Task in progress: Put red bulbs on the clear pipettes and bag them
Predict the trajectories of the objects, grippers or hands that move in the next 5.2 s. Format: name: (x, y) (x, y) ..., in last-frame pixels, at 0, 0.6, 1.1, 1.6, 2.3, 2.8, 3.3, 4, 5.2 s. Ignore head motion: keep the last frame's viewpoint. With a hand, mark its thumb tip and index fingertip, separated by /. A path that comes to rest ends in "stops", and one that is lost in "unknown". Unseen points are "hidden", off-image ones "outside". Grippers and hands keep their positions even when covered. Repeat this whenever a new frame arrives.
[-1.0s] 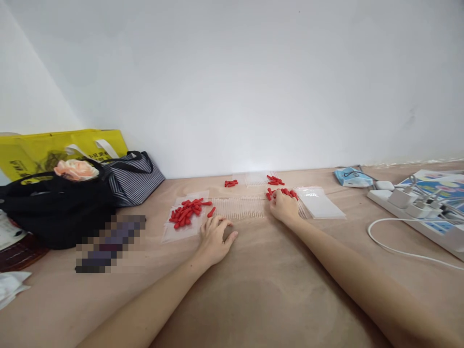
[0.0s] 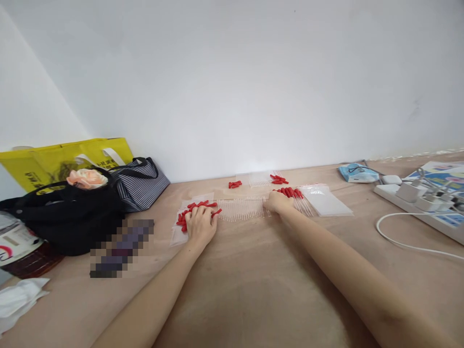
red rubber bulb: (217, 212) (246, 230) (244, 228) (245, 235) (247, 241) (246, 227) (275, 195) hidden (273, 195)
clear pipette tube: (265, 208) (260, 224) (259, 227) (257, 234) (259, 237) (260, 227) (279, 204) hidden (278, 206)
red rubber bulb: (213, 205) (213, 205) (213, 205) (213, 205) (213, 205) (213, 205) (213, 205) (213, 205) (239, 226)
left hand: (216, 215)/(215, 215) (246, 231)/(252, 230) (247, 230)/(251, 229) (249, 235)/(252, 238) (256, 241)/(254, 244) (248, 235)/(246, 223) (241, 235)/(242, 232) (242, 236)/(244, 233) (237, 229)/(240, 228)
right hand: (270, 205)/(270, 204) (269, 226)/(268, 228) (267, 233)/(267, 235) (267, 237)/(266, 240) (264, 237)/(262, 241) (270, 227)/(268, 228) (285, 200)/(284, 197) (268, 206)/(270, 206) (282, 224)/(271, 220)

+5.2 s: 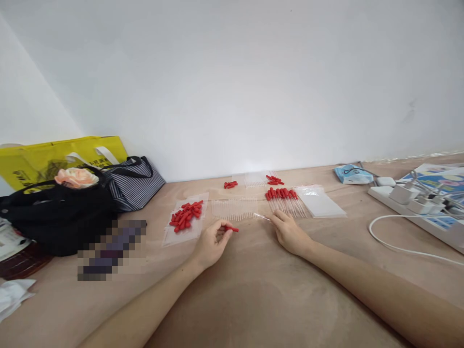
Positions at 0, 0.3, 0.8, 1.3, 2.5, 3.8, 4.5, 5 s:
red rubber bulb: (231, 228) (233, 238) (236, 234) (237, 233) (239, 246) (264, 197) stops
clear pipette tube: (262, 217) (257, 227) (250, 232) (250, 231) (251, 243) hidden hidden (268, 209)
clear pipette tube: hidden hidden hidden hidden hidden hidden (255, 209) (263, 220)
left hand: (230, 231)/(233, 230) (235, 240)/(238, 232) (240, 235)/(242, 238) (241, 234)/(243, 238) (245, 247)/(246, 249) (229, 235)/(231, 235) (230, 236)/(231, 233) unknown
right hand: (275, 226)/(264, 222) (267, 230)/(261, 230) (260, 235)/(253, 235) (261, 237)/(253, 235) (257, 245)/(255, 249) (266, 206)/(266, 204) (256, 206)/(259, 208) (272, 226)/(272, 229)

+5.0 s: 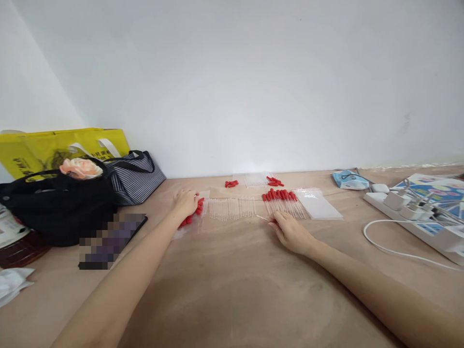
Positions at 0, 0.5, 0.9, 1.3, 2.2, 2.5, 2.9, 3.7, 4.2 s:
red rubber bulb: hidden hidden (238, 231) (234, 233) (237, 233) (241, 240) (241, 243) (266, 197) (263, 197)
clear pipette tube: (264, 218) (263, 222) (262, 223) (261, 222) (250, 233) (252, 240) (253, 242) (270, 207) (266, 208)
right hand: (273, 224)/(272, 227) (272, 226)/(271, 228) (273, 225)/(271, 228) (272, 227)/(262, 226) (259, 239)/(256, 241) (260, 240)/(258, 245) (258, 242)/(256, 247) (271, 201)/(272, 199) (268, 202)/(269, 202)

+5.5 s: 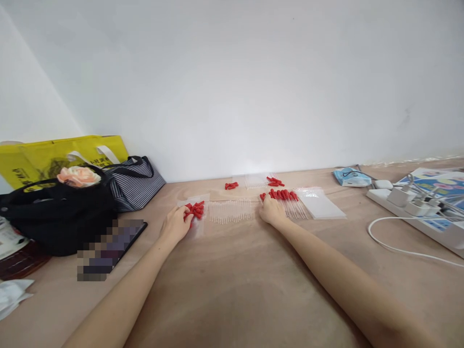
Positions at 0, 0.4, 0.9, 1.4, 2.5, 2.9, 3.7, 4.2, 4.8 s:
red rubber bulb: hidden (187, 210) (241, 238) (241, 239) (240, 239) (242, 244) (242, 248) (241, 241) (255, 197)
clear pipette tube: hidden (259, 211) (263, 231) (261, 231) (253, 238) (254, 243) (254, 245) (253, 239) (259, 206)
left hand: (191, 215)/(190, 215) (192, 211)/(190, 213) (238, 240)/(239, 237) (244, 240)/(249, 238) (246, 240)/(248, 244) (248, 245)/(248, 250) (249, 248)/(249, 252) (249, 242)/(249, 248) (232, 235)/(229, 221)
right hand: (265, 208)/(265, 203) (267, 216)/(262, 212) (279, 233)/(270, 233) (266, 232)/(270, 230) (260, 241)/(261, 245) (261, 244)/(264, 248) (256, 245)/(260, 249) (257, 242)/(257, 246) (261, 208)/(259, 205)

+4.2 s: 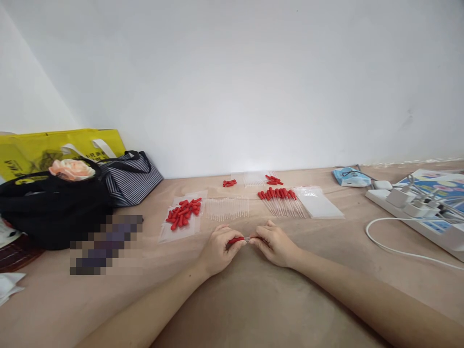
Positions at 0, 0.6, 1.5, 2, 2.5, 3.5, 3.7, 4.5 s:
red rubber bulb: (236, 240) (252, 196) (250, 198) hidden hidden (254, 199) stops
clear pipette tube: (248, 238) (256, 205) (252, 208) hidden hidden (255, 211) stops
red rubber bulb: hidden hidden hidden hidden (180, 212) (235, 243) (235, 244) (242, 235)
clear pipette tube: hidden hidden hidden hidden (246, 210) (257, 228) (257, 234) (256, 235)
left hand: (244, 241)/(244, 246) (228, 233)/(225, 219) (231, 237)/(232, 239) (186, 211)/(183, 213) (183, 213)/(183, 213) (237, 245)/(238, 245) (235, 246)/(235, 246) (245, 239)/(250, 239)
right hand: (252, 241)/(252, 244) (258, 206)/(256, 203) (252, 206)/(252, 208) (253, 209)/(251, 210) (249, 207)/(251, 210) (268, 234)/(260, 234) (269, 240)/(262, 240) (266, 242)/(261, 241)

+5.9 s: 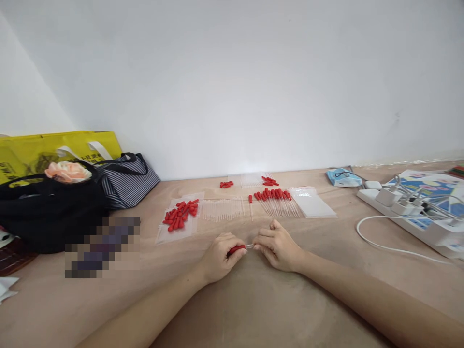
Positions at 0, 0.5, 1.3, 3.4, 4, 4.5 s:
red rubber bulb: (238, 248) (239, 244) (254, 197) stops
clear pipette tube: (250, 246) (251, 243) hidden (258, 209) stops
red rubber bulb: hidden hidden hidden (193, 196) (229, 242) (231, 232)
left hand: (247, 249)/(246, 256) (239, 244)/(242, 248) (232, 243)/(234, 237) (200, 198)/(200, 199) (229, 243)/(229, 242) (231, 235)/(236, 234)
right hand: (256, 245)/(254, 249) (256, 244)/(254, 244) (258, 205)/(259, 204) (268, 235)/(266, 237) (271, 233)/(261, 229) (268, 229)/(262, 232)

